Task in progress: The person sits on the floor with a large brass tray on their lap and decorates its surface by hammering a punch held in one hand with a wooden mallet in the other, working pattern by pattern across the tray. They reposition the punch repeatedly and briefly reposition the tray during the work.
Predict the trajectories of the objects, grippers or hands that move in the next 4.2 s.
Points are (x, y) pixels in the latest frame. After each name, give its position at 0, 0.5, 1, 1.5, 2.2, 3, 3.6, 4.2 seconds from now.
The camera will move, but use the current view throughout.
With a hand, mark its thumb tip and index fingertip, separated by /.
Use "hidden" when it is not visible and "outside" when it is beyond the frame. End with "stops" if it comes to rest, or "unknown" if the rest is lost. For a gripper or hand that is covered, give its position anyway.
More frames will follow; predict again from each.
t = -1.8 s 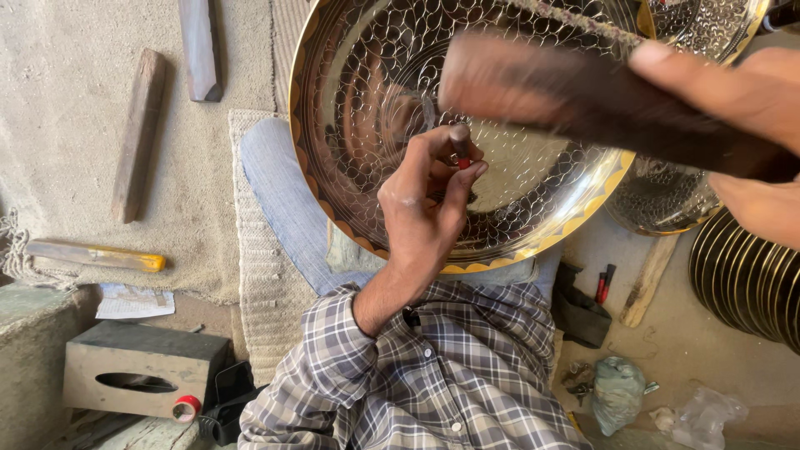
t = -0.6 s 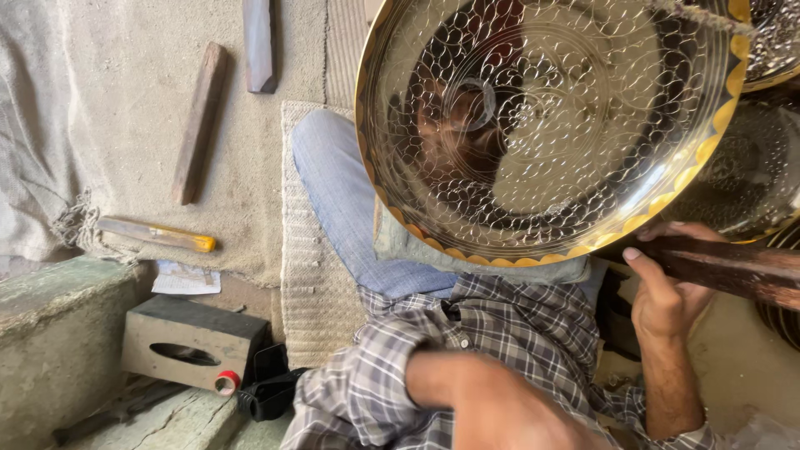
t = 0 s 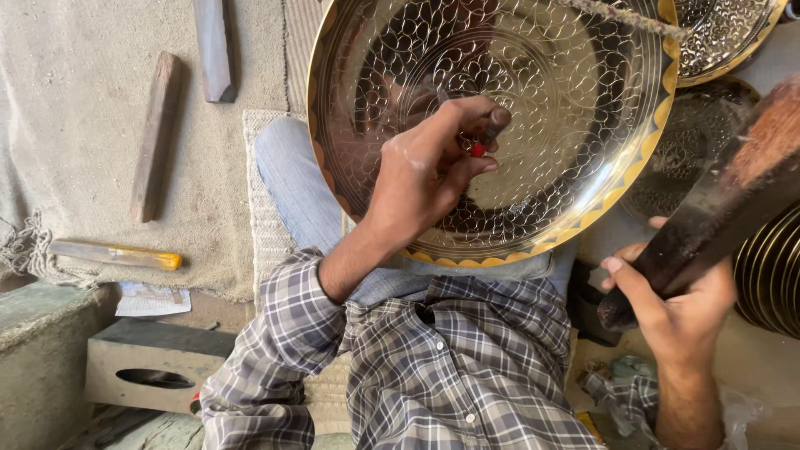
dark wooden mallet: (712, 206) (618, 158) (681, 209) (646, 226) (707, 137) (633, 166) (697, 207) (704, 206)
metal punch with red band: (485, 138) (491, 148) (532, 179) (530, 165) (512, 152) (516, 154) (525, 174) (522, 178)
left hand: (489, 160)/(491, 106) (498, 160)/(510, 115) (512, 186)/(565, 160) (507, 177)/(560, 145) (488, 161)/(527, 123) (494, 154)/(535, 133) (497, 183)/(550, 156) (497, 185)/(556, 158)
right hand: (618, 261)/(657, 227) (676, 234)/(709, 173) (614, 264)/(672, 223) (592, 269)/(678, 238) (645, 229)/(677, 158) (642, 229)/(680, 152) (617, 258)/(676, 207) (619, 254)/(681, 213)

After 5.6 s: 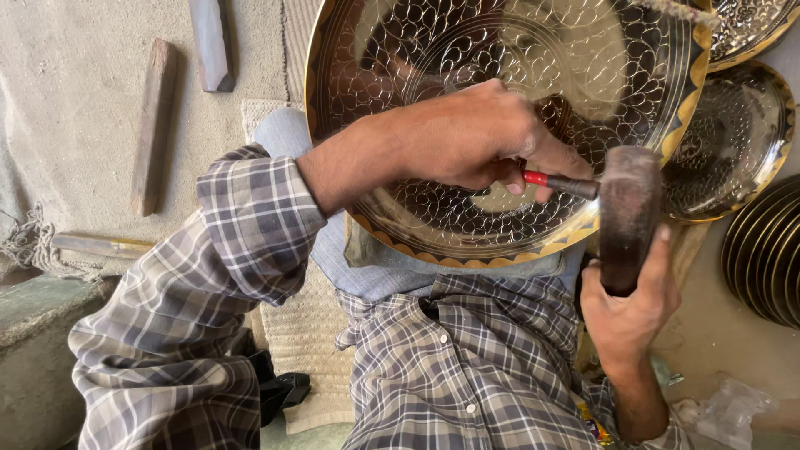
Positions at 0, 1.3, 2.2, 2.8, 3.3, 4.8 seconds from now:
dark wooden mallet: (628, 221) (632, 207) (721, 46) (576, 71) (596, 85) (645, 148)
metal punch with red band: (552, 183) (541, 170) (454, 136) (436, 138) (469, 131) (522, 138)
left hand: (522, 182)/(591, 171) (513, 171)/(587, 154) (465, 145)/(446, 110) (461, 140)/(425, 119) (480, 138)/(463, 110) (503, 143)/(542, 108)
right hand: (599, 264)/(693, 232) (625, 257)/(707, 238) (698, 133)/(661, 75) (665, 140)/(591, 67) (683, 131)/(627, 38) (673, 208)/(713, 141)

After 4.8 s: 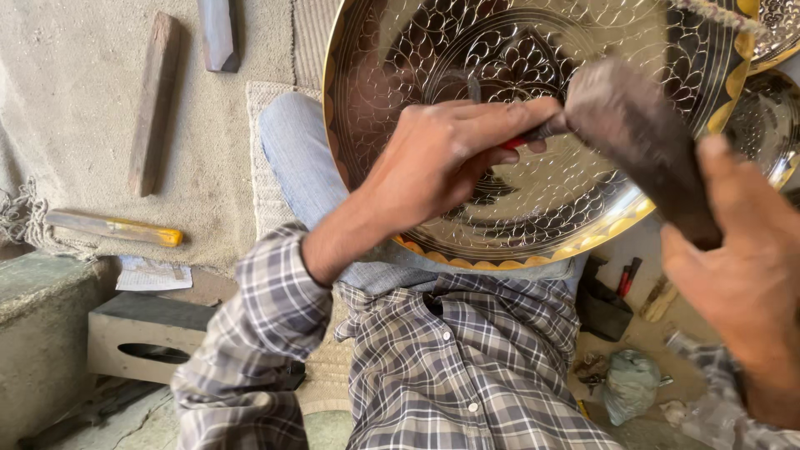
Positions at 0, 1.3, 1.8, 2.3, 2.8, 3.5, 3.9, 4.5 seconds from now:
dark wooden mallet: (650, 150) (583, 83) (583, 85) (719, 69) (648, 136) (626, 229) (672, 156) (624, 80)
metal punch with red band: (529, 134) (443, 136) (451, 137) (500, 117) (524, 129) (540, 175) (524, 132) (477, 120)
left hand: (509, 138)/(551, 105) (461, 133)/(426, 114) (465, 133)/(439, 111) (500, 133)/(505, 90) (513, 138)/(549, 104) (505, 186)/(576, 171) (508, 140)/(548, 112) (477, 131)/(478, 89)
right hand: (673, 212)/(720, 148) (685, 126)/(604, 51) (681, 114)/(623, 35) (716, 151)/(710, 52) (672, 205)/(717, 133) (619, 270)/(710, 250) (674, 219)/(746, 159) (734, 143)/(686, 66)

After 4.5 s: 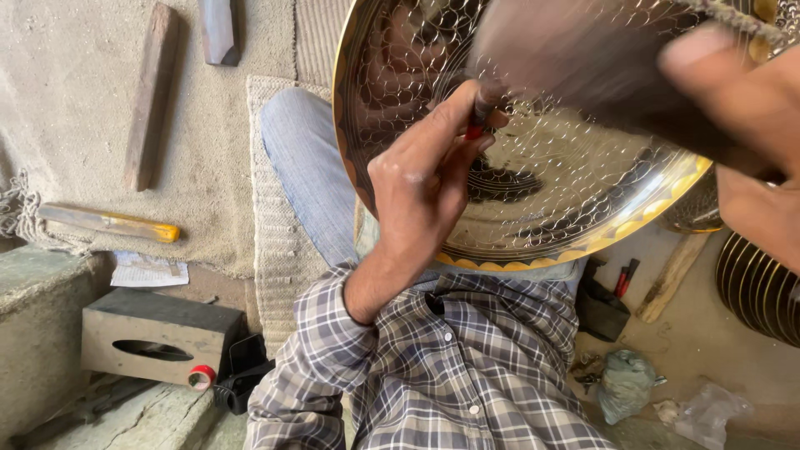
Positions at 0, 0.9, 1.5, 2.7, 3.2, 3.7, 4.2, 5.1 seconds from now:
dark wooden mallet: (625, 81) (591, 66) (610, 65) (748, 258) (704, 119) (612, 107) (709, 126) (718, 118)
metal punch with red band: (479, 119) (435, 114) (468, 115) (537, 160) (506, 119) (472, 119) (481, 98) (499, 58)
left hand: (478, 130)/(480, 88) (459, 120)/(427, 89) (475, 124)/(467, 88) (512, 176)/(567, 152) (485, 126)/(525, 88) (474, 129)/(484, 89) (576, 440)/(621, 440) (507, 100)/(497, 22)
right hand: (732, 146)/(687, 69) (665, 144)/(643, 26) (672, 126)/(662, 17) (672, 244)/(751, 203) (686, 211)/(729, 135) (702, 169)/(684, 77) (679, 209)/(765, 122) (697, 198)/(780, 112)

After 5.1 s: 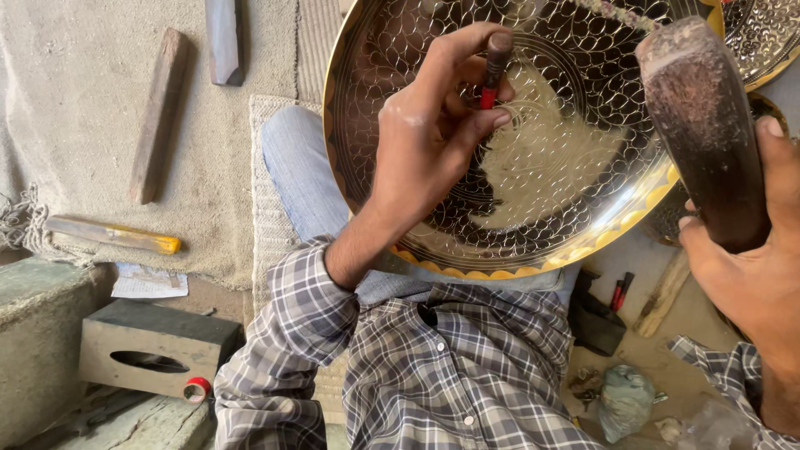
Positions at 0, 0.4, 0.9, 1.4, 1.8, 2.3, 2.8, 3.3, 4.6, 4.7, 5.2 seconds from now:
dark wooden mallet: (709, 135) (777, 128) (686, 72) (649, 62) (692, 74) (722, 90) (778, 196) (689, 85) (667, 131) (757, 153) (641, 246)
metal punch with red band: (492, 79) (517, 92) (509, 97) (487, 103) (519, 103) (518, 107) (526, 110) (498, 103) (532, 128) (545, 134) (549, 183)
left hand: (502, 118)/(490, 45) (520, 120)/(528, 62) (510, 115)/(508, 59) (497, 119)/(476, 70) (514, 128)/(519, 74) (509, 129)/(522, 77) (513, 132)/(533, 72) (493, 124)/(497, 72) (525, 146)/(559, 95) (527, 152)/(573, 105) (516, 188)/(588, 165)
right hand: (692, 213)/(767, 130) (716, 210)/(782, 129) (721, 138)/(755, 80) (705, 114)/(717, 40) (728, 131)/(728, 68) (738, 147)/(755, 116) (722, 161)/(737, 160) (708, 108)/(699, 120) (732, 201)/(748, 145) (706, 216)/(735, 152) (606, 282)/(692, 263)

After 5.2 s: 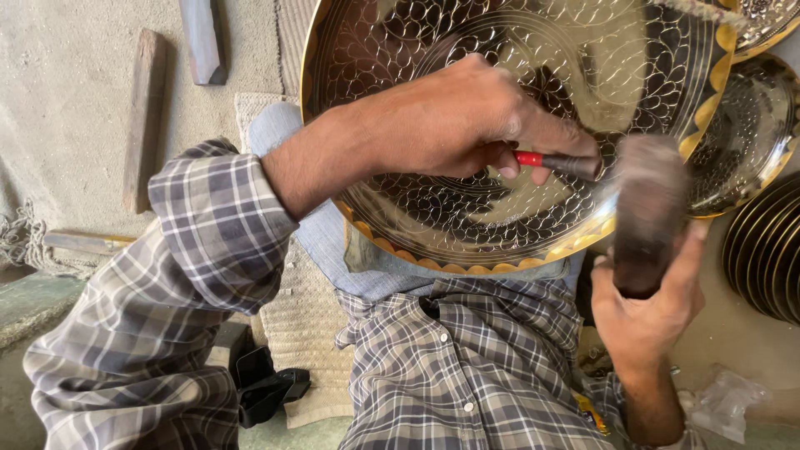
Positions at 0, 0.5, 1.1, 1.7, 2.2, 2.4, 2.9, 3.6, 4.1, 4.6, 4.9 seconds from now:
dark wooden mallet: (648, 219) (684, 272) (694, 344) (633, 300) (643, 283) (628, 245) (683, 163) (718, 112) (722, 123) (642, 204) (700, 153)
metal punch with red band: (550, 161) (558, 170) (542, 204) (536, 210) (536, 207) (540, 197) (492, 102) (529, 118) (539, 131) (549, 172) (471, 89)
left hand: (516, 169)/(590, 141) (518, 181)/(583, 163) (511, 204)/(577, 221) (510, 208)/(569, 233) (514, 203)/(563, 222) (515, 198)/(577, 203) (500, 121)/(503, 72) (516, 134)/(543, 91) (521, 145)/(557, 110) (526, 156)/(594, 145) (485, 116)/(478, 56)
right hand: (612, 257)/(701, 233) (584, 257)/(679, 257) (610, 284)/(704, 313) (592, 270)/(612, 261) (609, 252)/(632, 249) (611, 254)/(658, 251) (674, 220)/(753, 189) (713, 205)/(721, 162) (685, 205)/(739, 137) (631, 246)/(713, 216) (686, 203)/(761, 162)

